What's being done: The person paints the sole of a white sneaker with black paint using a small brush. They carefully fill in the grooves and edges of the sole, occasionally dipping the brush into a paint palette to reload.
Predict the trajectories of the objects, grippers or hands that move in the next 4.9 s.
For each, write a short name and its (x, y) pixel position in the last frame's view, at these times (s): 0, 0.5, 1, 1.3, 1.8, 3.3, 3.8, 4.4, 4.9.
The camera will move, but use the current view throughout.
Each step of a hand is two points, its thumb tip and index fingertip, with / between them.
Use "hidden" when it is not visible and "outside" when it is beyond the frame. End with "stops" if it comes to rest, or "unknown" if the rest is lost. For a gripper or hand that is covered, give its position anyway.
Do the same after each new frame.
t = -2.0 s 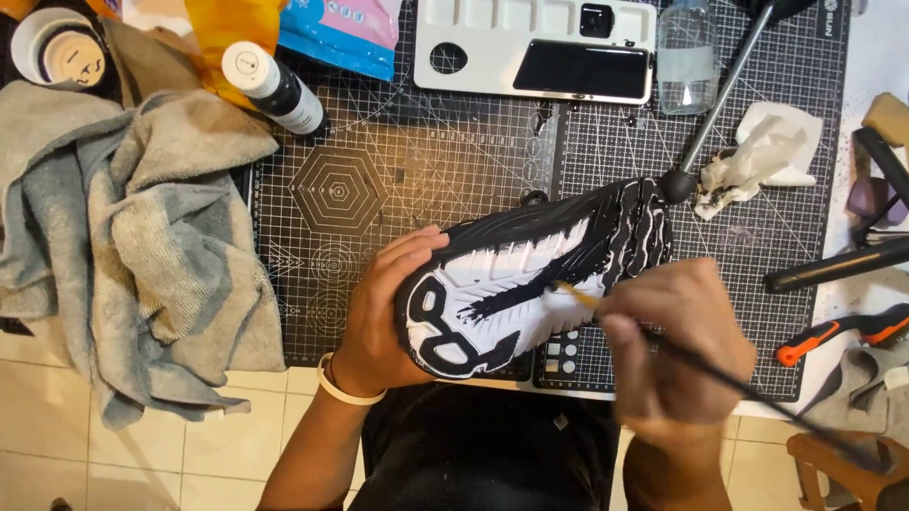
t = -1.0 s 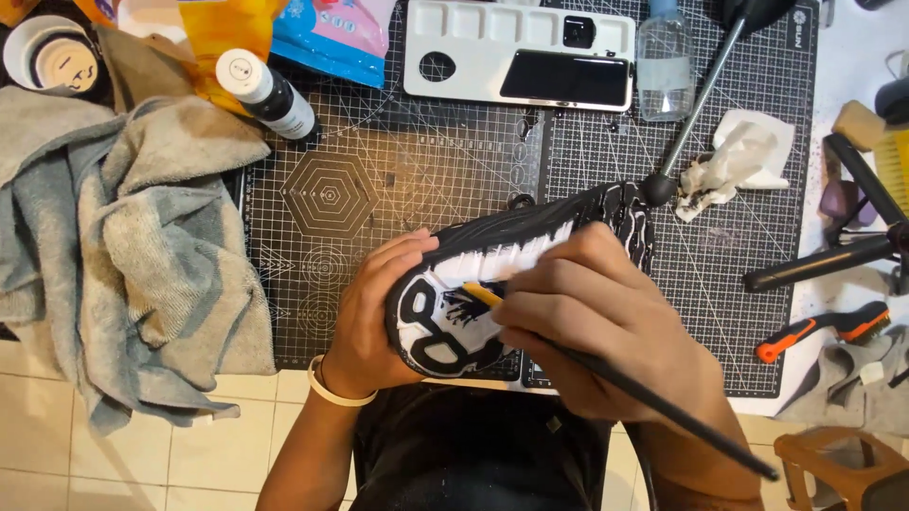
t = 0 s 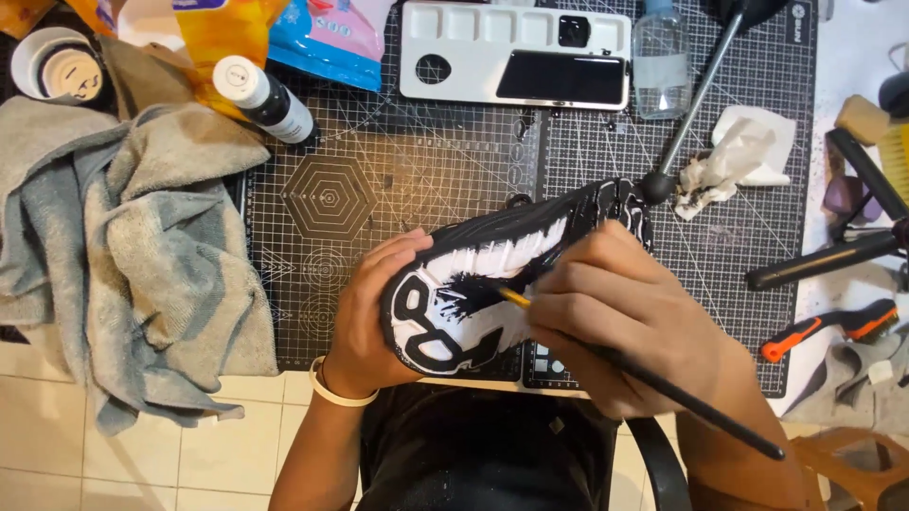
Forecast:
black and white sneaker: (508, 278) (512, 278) (515, 278) (518, 273) (507, 279) (488, 288) (451, 314) (482, 267) (478, 269)
black paintbrush with gold ferrule: (633, 369) (666, 338) (672, 351) (651, 344) (680, 324) (738, 152) outside (891, 153) (702, 339)
left hand: (454, 350)/(412, 255) (457, 353)/(410, 254) (456, 357)/(413, 253) (457, 354)/(414, 255) (451, 361)/(410, 257) (447, 361)/(402, 256) (394, 386)/(403, 211) (409, 316)/(467, 127) (420, 322)/(456, 128)
right hand: (533, 328)/(532, 322) (560, 314)/(559, 313) (583, 297)/(581, 306) (564, 298)/(556, 313) (561, 293)/(565, 310) (617, 122)/(583, 156) outside (819, 107)/(747, 126) (614, 312)/(574, 294)

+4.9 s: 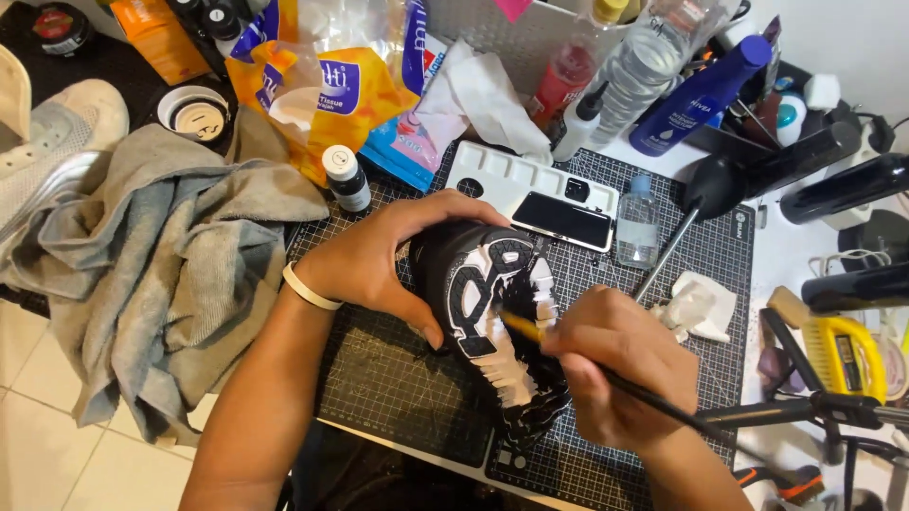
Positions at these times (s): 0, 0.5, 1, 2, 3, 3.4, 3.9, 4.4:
black paintbrush with gold ferrule: (632, 389) (647, 394) (643, 389) (643, 405) (636, 405) (630, 399) (619, 398) (624, 404)
left hand: (441, 349)/(498, 228) (442, 348)/(501, 227) (445, 355)/(506, 232) (447, 372)/(509, 240) stops
right hand: (580, 358)/(555, 349) (585, 361)/(552, 358) (592, 347)/(575, 328) (588, 381)/(564, 351) (597, 383)/(567, 364) (594, 371)/(571, 351) (580, 371)/(579, 341) (575, 370)/(588, 339)

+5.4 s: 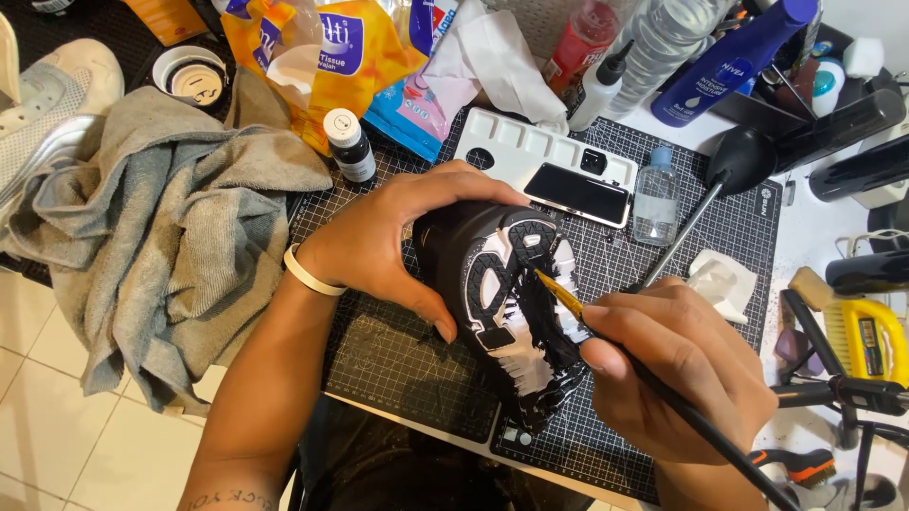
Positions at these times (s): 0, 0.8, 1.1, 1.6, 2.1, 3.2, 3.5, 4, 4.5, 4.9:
black and white sneaker: (504, 305) (514, 307) (517, 308) (515, 310) (517, 309) (508, 313) (517, 329) (570, 304) (529, 282) (523, 277)
black paintbrush with gold ferrule: (653, 383) (672, 335) (710, 372) (721, 412) (697, 409) (671, 433) (785, 388) (686, 159) (717, 164) (806, 422)
left hand: (454, 343)/(517, 203) (456, 345)/(522, 206) (456, 345)/(523, 207) (459, 342)/(523, 207) (459, 343)/(524, 205) (454, 348)/(517, 204) (450, 355)/(522, 219) (482, 317)/(625, 216) (609, 135)/(591, 193) (603, 119)/(573, 184)
right hand: (592, 344)/(602, 309) (615, 335)/(600, 311) (615, 344)/(596, 328) (600, 365)/(588, 350) (590, 357)/(584, 325) (578, 374)/(580, 355) (728, 354)/(690, 334) (655, 149)/(639, 162) (680, 144)/(670, 152) (750, 381)/(720, 332)

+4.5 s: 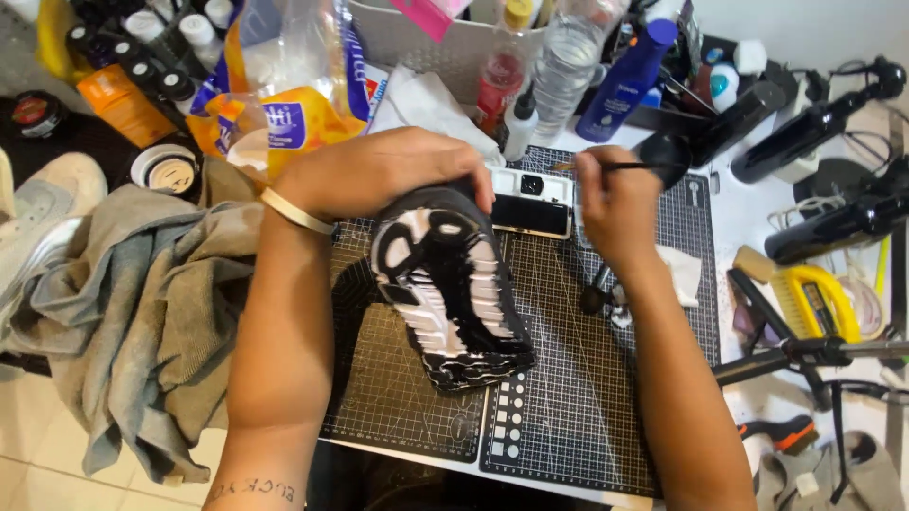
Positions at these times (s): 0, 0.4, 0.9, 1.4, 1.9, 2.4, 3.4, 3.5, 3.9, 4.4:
black and white sneaker: (452, 287) (454, 286) (457, 279) (466, 284) (478, 294) (482, 293) (479, 294) (480, 293) (483, 291) (480, 298)
black paintbrush with gold ferrule: (618, 166) (666, 356) (608, 351) (628, 356) (650, 371) (715, 344) (677, 385) (671, 385) (605, 395) (601, 396)
left hand: (483, 159)/(493, 207) (483, 148)/(483, 202) (487, 146)/(483, 199) (496, 154)/(487, 208) (516, 168)/(503, 230) (521, 167)/(504, 230) (512, 162)/(500, 223) stops
right hand: (583, 154)/(580, 163) (618, 331)/(603, 299) (554, 311)/(547, 299) (570, 329)/(561, 312) (601, 336)/(581, 310) (659, 300)/(629, 285) (604, 341)/(586, 317) (601, 344)/(583, 320) (552, 351)/(551, 338) (548, 364)/(544, 346)

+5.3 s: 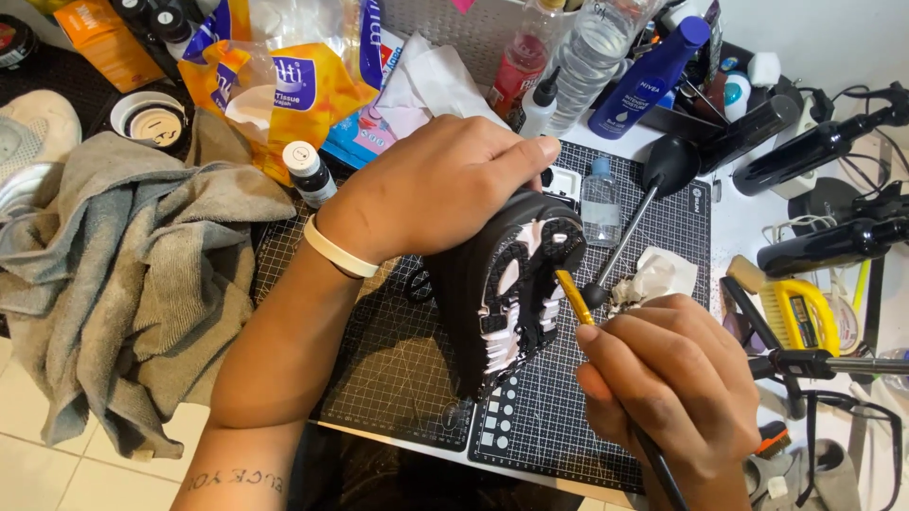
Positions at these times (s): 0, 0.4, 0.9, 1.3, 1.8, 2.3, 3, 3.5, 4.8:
black paintbrush with gold ferrule: (622, 395) (598, 402) (615, 416) (642, 412) (638, 413) (635, 429) (611, 427) (847, 238) (708, 443)
left hand: (557, 145)/(505, 209) (546, 151)/(471, 202) (554, 150)/(493, 207) (555, 156)/(528, 216) (556, 150)/(531, 212) (560, 153)/(533, 212) (558, 151)/(529, 212) (565, 171)/(537, 224) (540, 158)/(516, 206)
right hand: (578, 374)/(582, 337) (559, 384)/(570, 356) (574, 386)/(570, 360) (589, 392)/(574, 361) (576, 372)/(564, 347) (568, 392)/(563, 363) (560, 396)/(552, 371) (840, 209)/(788, 199) (645, 420)/(619, 378)

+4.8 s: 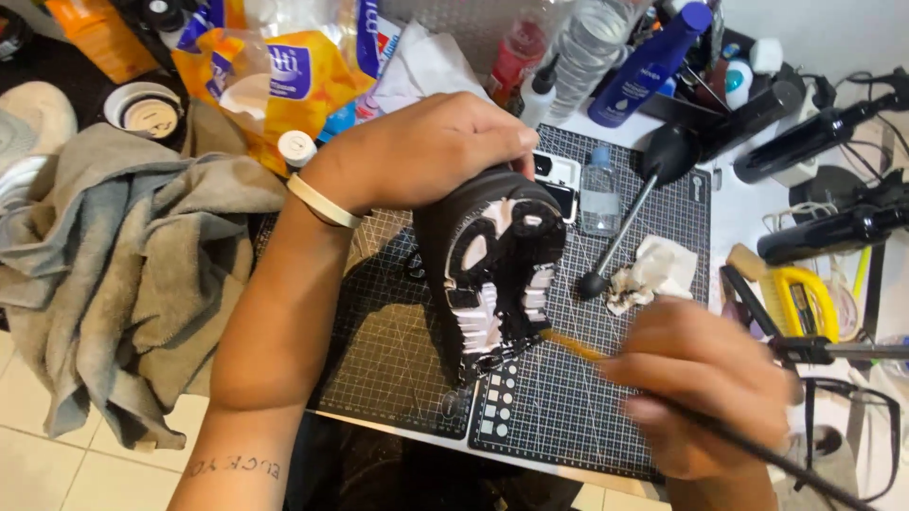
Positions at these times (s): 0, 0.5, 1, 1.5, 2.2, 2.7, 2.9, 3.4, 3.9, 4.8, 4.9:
black paintbrush with gold ferrule: (703, 420) (666, 358) (667, 371) (666, 372) (646, 395) (619, 397) (617, 398) (615, 396) (622, 398) (586, 385) (588, 388)
right hand: (640, 398)/(615, 358) (571, 334)/(557, 320) (580, 344)/(566, 318) (563, 342)/(562, 339) (559, 354)/(557, 335) (544, 363)/(548, 336) (549, 375)/(554, 344) (545, 373)/(556, 347) (551, 375)/(559, 347) (534, 370)/(547, 350) (534, 370)/(552, 355)

